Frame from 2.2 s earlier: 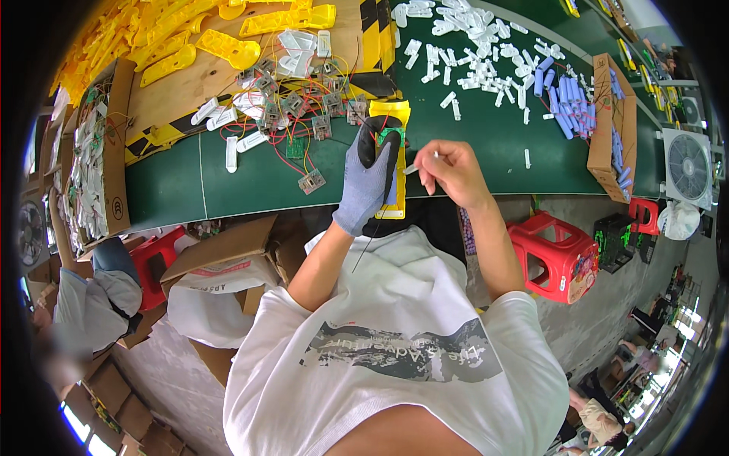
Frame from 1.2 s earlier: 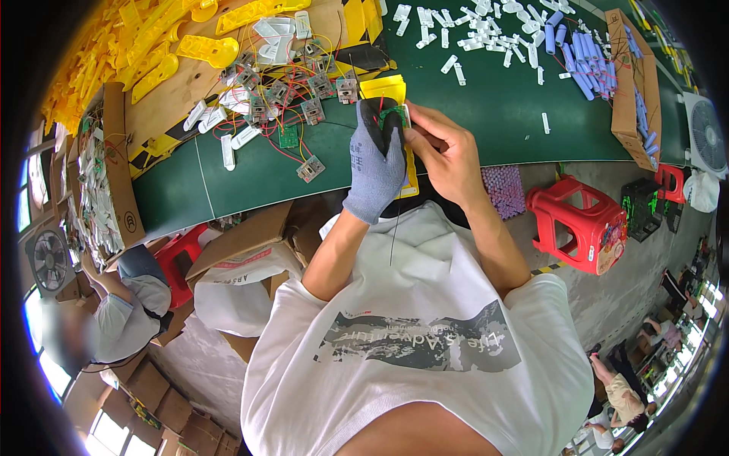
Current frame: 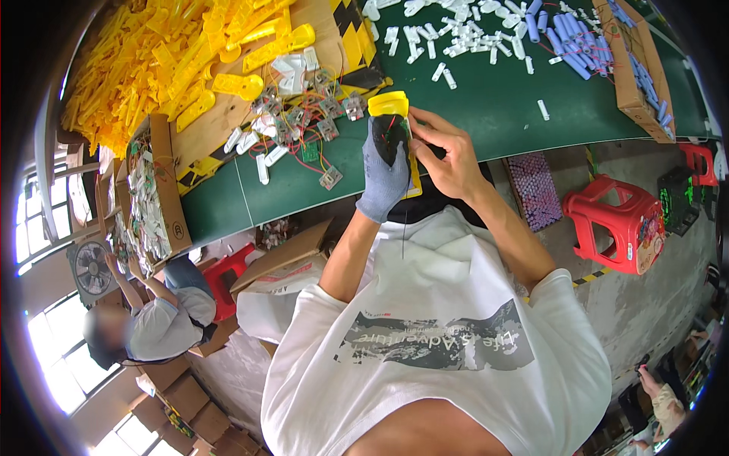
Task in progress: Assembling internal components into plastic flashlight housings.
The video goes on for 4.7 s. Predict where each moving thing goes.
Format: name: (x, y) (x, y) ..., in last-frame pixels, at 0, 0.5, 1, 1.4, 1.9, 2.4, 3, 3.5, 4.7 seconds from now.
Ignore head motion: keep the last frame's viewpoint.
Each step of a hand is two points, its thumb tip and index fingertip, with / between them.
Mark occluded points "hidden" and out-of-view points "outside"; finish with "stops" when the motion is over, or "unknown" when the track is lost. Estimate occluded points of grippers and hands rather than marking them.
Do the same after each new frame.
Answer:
yellow flashlight housing: (396, 145) (434, 2) outside outside outside stops
yellow flashlight housing: (279, 48) (279, 48) (279, 48) (279, 48) (279, 48) (220, 39) (426, 237) (348, 207) (325, 151)
left hand: (401, 137)/(397, 113) outside outside outside (324, 57)/(324, 29) (228, 44)/(209, 42) (427, 267)/(433, 224) (364, 219)/(357, 197) (339, 153)/(326, 144)
right hand: (417, 140)/(408, 116) (488, 111)/(498, 82) (489, 194)/(492, 186) (484, 194)/(485, 187) (475, 188)/(474, 179) (568, 109)/(566, 102) (369, 158)/(366, 143) (325, 68)/(334, 49) outside

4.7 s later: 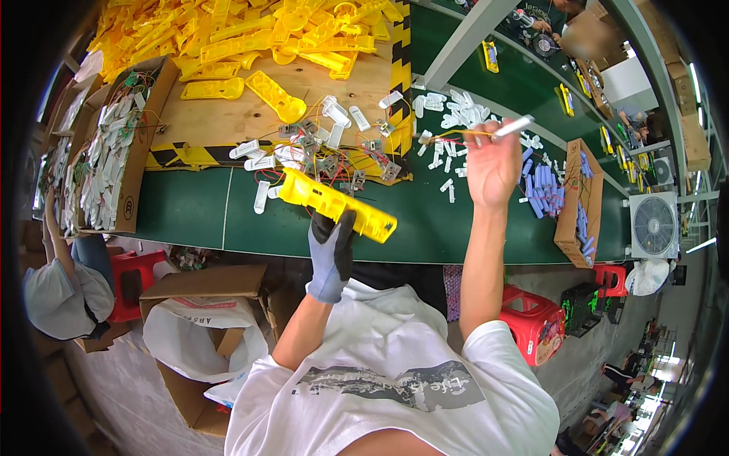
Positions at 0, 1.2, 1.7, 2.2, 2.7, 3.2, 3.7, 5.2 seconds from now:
yellow flashlight housing: (338, 206) (375, 163) (342, 138) (376, 184) (399, 215) (434, 223) stops
green circuit board with wires: (487, 132) (410, 210) hidden hidden hidden (440, 210) (452, 209) (440, 206)
left hand: (346, 213)/(334, 198) (378, 170)/(370, 147) (368, 151)/(371, 136) (407, 169)/(418, 166) (390, 196)/(402, 191) (424, 205)/(432, 197) (435, 221)/(439, 215) (426, 203)/(430, 184)
right hand: (506, 138)/(496, 121) (407, 218)/(411, 189) (423, 222)/(424, 199) (449, 204)/(441, 200) (430, 202)/(430, 198) (451, 204)/(451, 206) (461, 209)/(467, 212) (446, 210)/(448, 204)

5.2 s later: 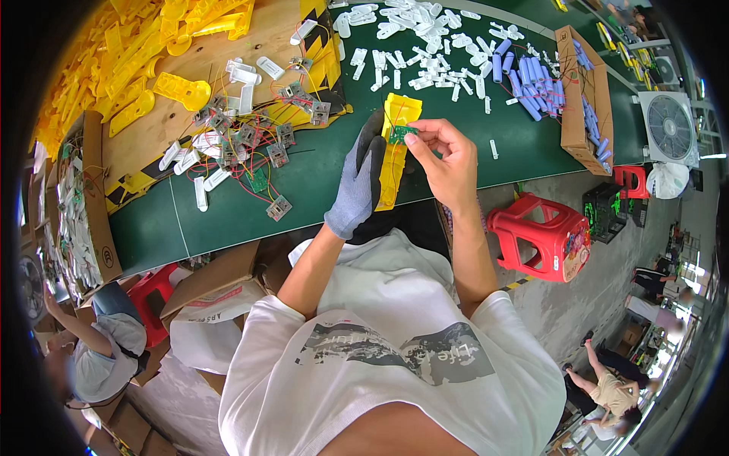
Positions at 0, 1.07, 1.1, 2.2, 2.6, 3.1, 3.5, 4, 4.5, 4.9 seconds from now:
yellow flashlight housing: (393, 152) (389, 156) (390, 156) (394, 162) (393, 171) (401, 167) (401, 177) (406, 164) (396, 166) (399, 166)
small white plastic strip: (493, 148) (493, 148) (493, 148) (493, 148) (493, 148) (493, 148) (479, 136) (479, 112) stops
left hand: (379, 137)/(383, 111) (377, 142)/(379, 129) (378, 142)/(380, 128) (386, 178)/(394, 160) (367, 180)/(376, 164) (376, 181)/(382, 165) (381, 187)/(384, 169) (383, 174)/(385, 155) (381, 179)/(382, 160) (374, 183)/(379, 165)
right hand: (408, 138)/(411, 129) (403, 135)/(405, 145) (403, 135)/(404, 146) (406, 182)/(410, 142) (413, 188)/(415, 153) (497, 163)/(501, 157) (479, 145)/(485, 136) unknown

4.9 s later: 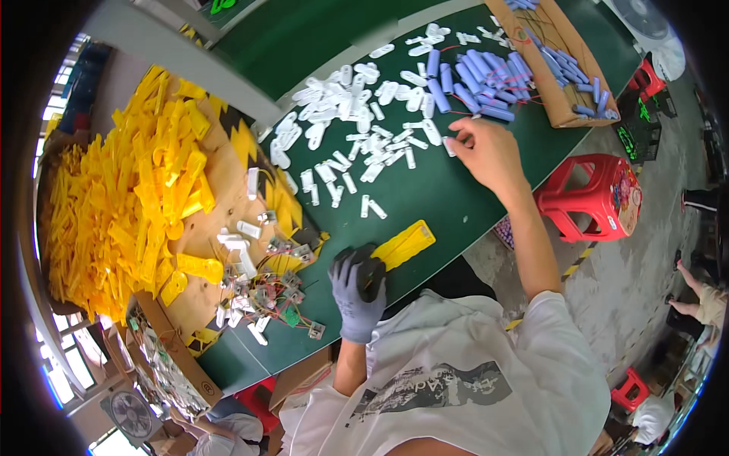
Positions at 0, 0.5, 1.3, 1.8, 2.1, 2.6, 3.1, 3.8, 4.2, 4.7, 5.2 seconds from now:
yellow flashlight housing: (393, 252) (385, 252) (392, 249) (390, 249) (392, 248) (392, 249) (391, 249) (389, 250) (390, 248) (388, 250) (377, 246)
green circuit board with wires: hidden hidden hidden hidden hidden hidden hidden hidden (368, 266) (370, 261) (364, 238)
small white plastic strip: (449, 146) (439, 155) (431, 205) (425, 226) (428, 225) (428, 226) (428, 227) hidden hidden hidden hidden
purple cylindrical battery: hidden hidden hidden hidden hidden (449, 77) (444, 73) (405, 244) (401, 243) (395, 245) (402, 253)
right hand: (449, 144)/(453, 135) (443, 156)/(446, 149) (439, 205)/(443, 202) (436, 255)/(424, 237) (437, 156)/(435, 142) (442, 85)/(446, 77) (428, 96)/(430, 62) (409, 249)/(395, 236) (409, 244)/(395, 235) (405, 245)/(396, 244) (400, 271)/(405, 227)

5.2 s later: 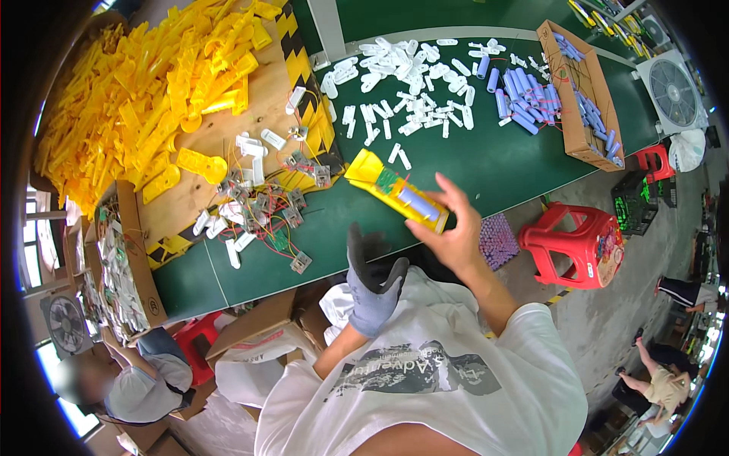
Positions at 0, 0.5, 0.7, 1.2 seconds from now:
yellow flashlight housing: (398, 192) (350, 208) (352, 208) (366, 208)
green circuit board with wires: (387, 180) (347, 189) (349, 188) (361, 184)
purple cylindrical battery: (419, 204) (351, 226) (356, 225) (372, 227)
left hand: (399, 264)/(359, 228) (361, 219)/(333, 178) (361, 218)/(341, 181) (354, 192)/(355, 176)
right hand: (410, 225)/(431, 179) (420, 130)/(421, 128) (404, 62)/(416, 61) (420, 128)/(418, 122)

